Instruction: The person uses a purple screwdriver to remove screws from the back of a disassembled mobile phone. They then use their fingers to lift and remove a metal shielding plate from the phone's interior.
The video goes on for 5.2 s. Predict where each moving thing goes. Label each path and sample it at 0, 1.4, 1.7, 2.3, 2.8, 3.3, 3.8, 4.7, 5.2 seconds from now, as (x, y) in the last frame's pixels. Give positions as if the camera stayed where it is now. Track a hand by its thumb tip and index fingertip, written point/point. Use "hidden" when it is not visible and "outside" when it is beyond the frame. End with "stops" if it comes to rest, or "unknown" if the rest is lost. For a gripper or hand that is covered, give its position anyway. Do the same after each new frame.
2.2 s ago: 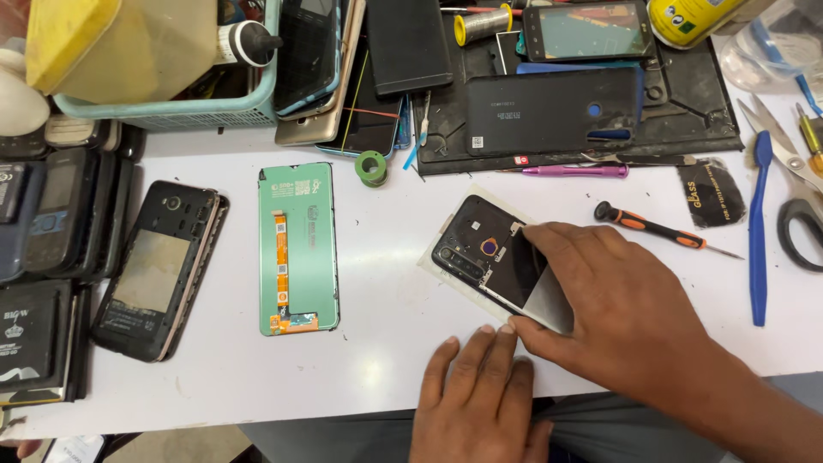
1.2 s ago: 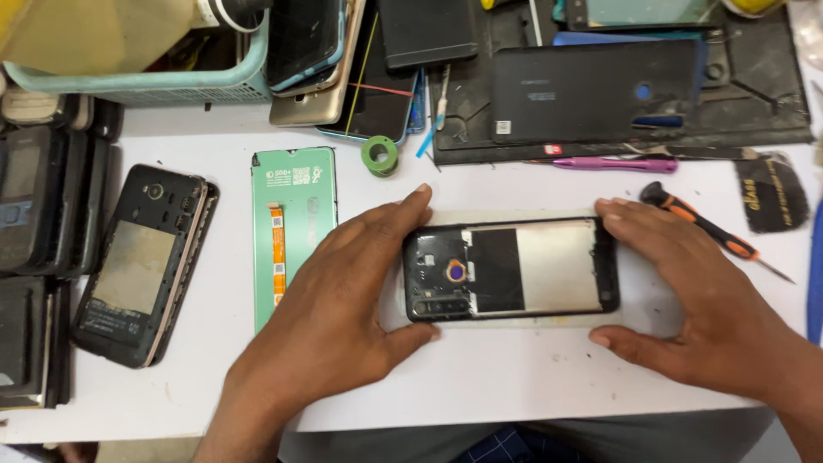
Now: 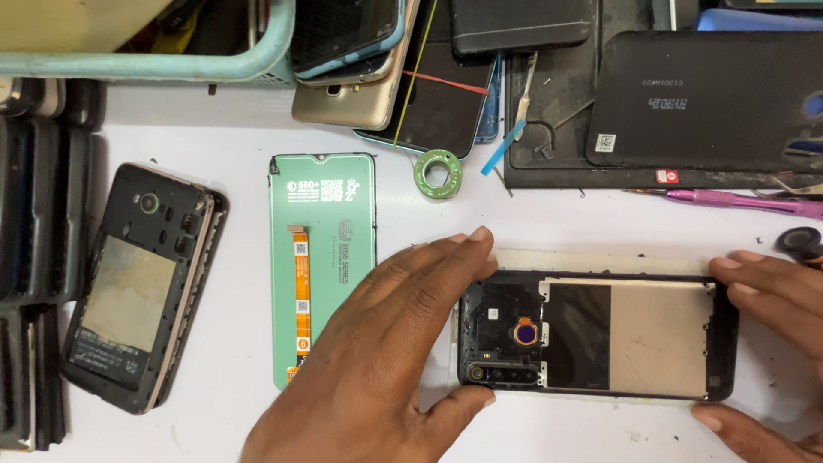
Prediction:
black phone with exposed silver plate: (598, 334) (594, 335) (592, 334) (590, 328) (589, 325) (592, 323) (594, 327) (568, 324) (568, 324)
orange and black screwdriver: (810, 250) (810, 250) (810, 250) (810, 250) (810, 250) (810, 250) (810, 250) (810, 250) (805, 294)
left hand: (490, 403)/(489, 236) (494, 391)/(486, 337) (497, 391)/(487, 339) (489, 383)/(487, 335) (529, 398)/(527, 259) (555, 397)/(576, 223) (532, 384)/(528, 214) (420, 249)/(412, 226) (427, 250)/(410, 216)
right hand: (693, 404)/(735, 293) (675, 428)/(671, 349) (666, 425)/(663, 347) (591, 423)/(580, 331) (590, 420)/(585, 336) (587, 418)/(583, 336) (600, 404)/(621, 306) outside outside

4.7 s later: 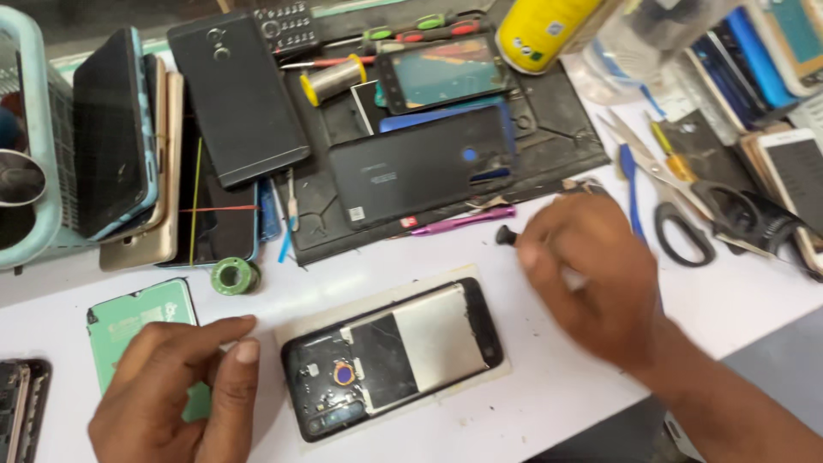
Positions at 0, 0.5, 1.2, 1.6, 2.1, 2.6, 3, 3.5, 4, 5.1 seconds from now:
orange and black screwdriver: (512, 238) (549, 270) (708, 133) (689, 138) (706, 140) (565, 269) (556, 282) stops
purple screwdriver: (462, 220) (462, 220) (462, 220) (462, 220) (462, 220) (462, 220) (462, 221) (542, 212) (698, 130) (680, 138)
left hand: (251, 341)/(241, 324) (254, 339)/(229, 318) (261, 331)/(230, 322) (244, 332)/(210, 326) (244, 335)/(213, 331) (268, 338)/(248, 339) (267, 333)/(252, 340) (262, 342)/(252, 354) (262, 337)/(248, 344) (269, 340)/(255, 347)
right hand: (528, 248)/(543, 260) (565, 291)/(560, 270) (665, 141)/(674, 138) (651, 140)/(661, 136) (664, 141)/(674, 140) (564, 283)/(571, 268) (509, 241)/(493, 215) (573, 229)/(569, 212) (716, 104)/(719, 112) (682, 125)/(696, 133)

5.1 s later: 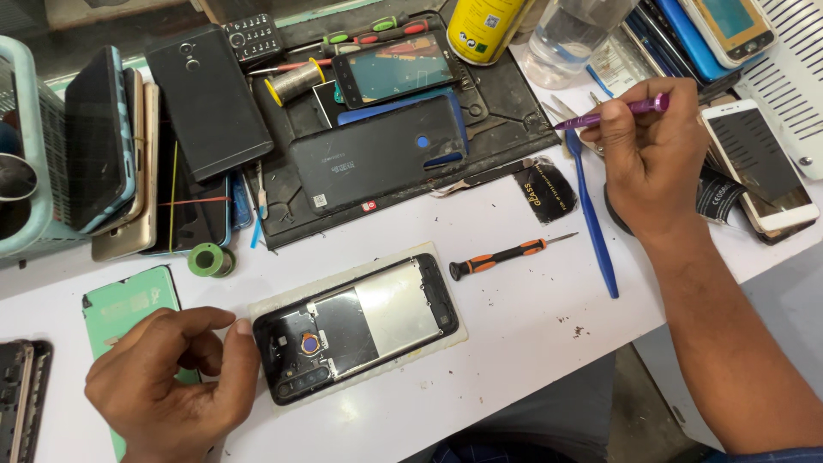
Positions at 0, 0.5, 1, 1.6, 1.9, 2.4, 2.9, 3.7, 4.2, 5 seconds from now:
purple screwdriver: (611, 114) (616, 113) (600, 115) (587, 75) (553, 103) (545, 105) (575, 131) (495, 223) (513, 205) (515, 227)
right hand: (610, 102)/(627, 110) (617, 103)/(635, 109) (602, 104)/(620, 111) (568, 91)/(576, 82) (542, 127)/(553, 109) (545, 120)/(562, 107) (567, 143)/(570, 146) (482, 241)/(482, 226) (512, 225)/(490, 200) (463, 329)/(448, 285)

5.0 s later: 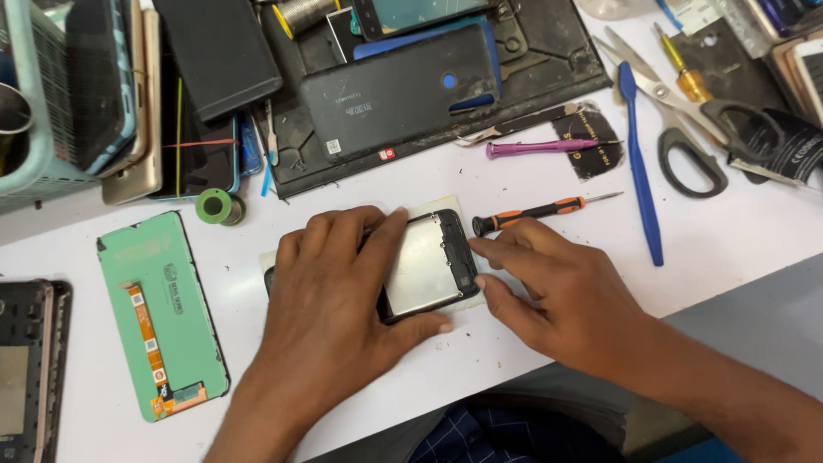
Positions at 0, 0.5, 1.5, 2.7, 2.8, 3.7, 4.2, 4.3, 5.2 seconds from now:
black phone with exposed silver plate: (374, 275) (373, 273) (377, 275) (370, 276) (372, 277) (372, 276) (370, 272) (368, 274) (382, 321)
left hand: (439, 327)/(400, 217) (447, 307)/(405, 217) (447, 306)/(401, 216) (444, 311)/(402, 220) (446, 312)/(403, 220) (445, 321)/(403, 218) (443, 316)/(419, 213) (447, 314)/(421, 214) (454, 316)/(451, 284)
right hand: (485, 289)/(472, 242) (471, 290)/(468, 223) (479, 320)/(464, 231) (498, 330)/(460, 256) (500, 327)/(462, 256) (479, 296)/(452, 225) (445, 281)/(451, 211) (440, 279)/(451, 218) (489, 313)/(473, 285)

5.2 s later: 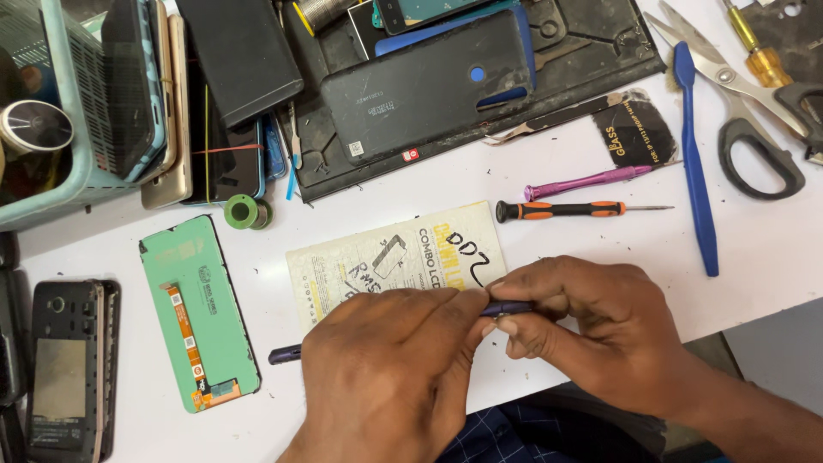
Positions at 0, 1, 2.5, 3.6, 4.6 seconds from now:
black phone with exposed silver plate: (405, 331) (404, 342) (404, 298) (409, 292) (401, 273)
left hand: (478, 331)/(476, 298) (495, 340)/(485, 309) (460, 248)/(449, 235) (468, 336)/(425, 218) (465, 321)/(426, 202)
right hand: (518, 324)/(500, 294) (538, 310)/(504, 301) (503, 285)/(485, 283) (556, 303)/(536, 278) (575, 274)/(563, 237)

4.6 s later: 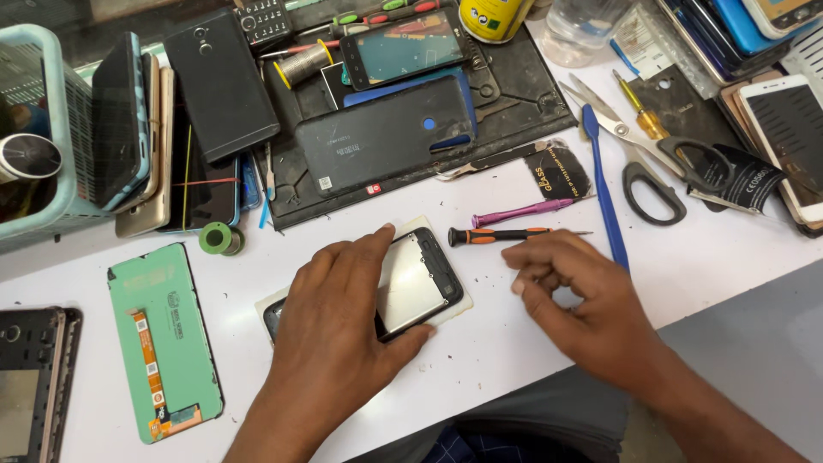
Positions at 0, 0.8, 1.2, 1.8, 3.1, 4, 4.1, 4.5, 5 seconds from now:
purple screwdriver: (523, 212) (523, 212) (523, 212) (523, 212) (523, 212) (560, 154) (573, 204) (516, 261) (517, 266)
left hand: (424, 337)/(387, 228) (424, 374)/(407, 306) (455, 367)/(435, 310) (466, 373)/(440, 312) (459, 368)/(437, 312) (458, 356)/(434, 307) stops
right hand: (518, 291)/(506, 259) (510, 267)/(518, 275) (500, 296)/(503, 283) (478, 306)/(468, 293) (521, 262)/(514, 239) (563, 188)/(558, 174) (554, 218)/(551, 205) (503, 281)/(501, 257) (504, 286)/(503, 258)

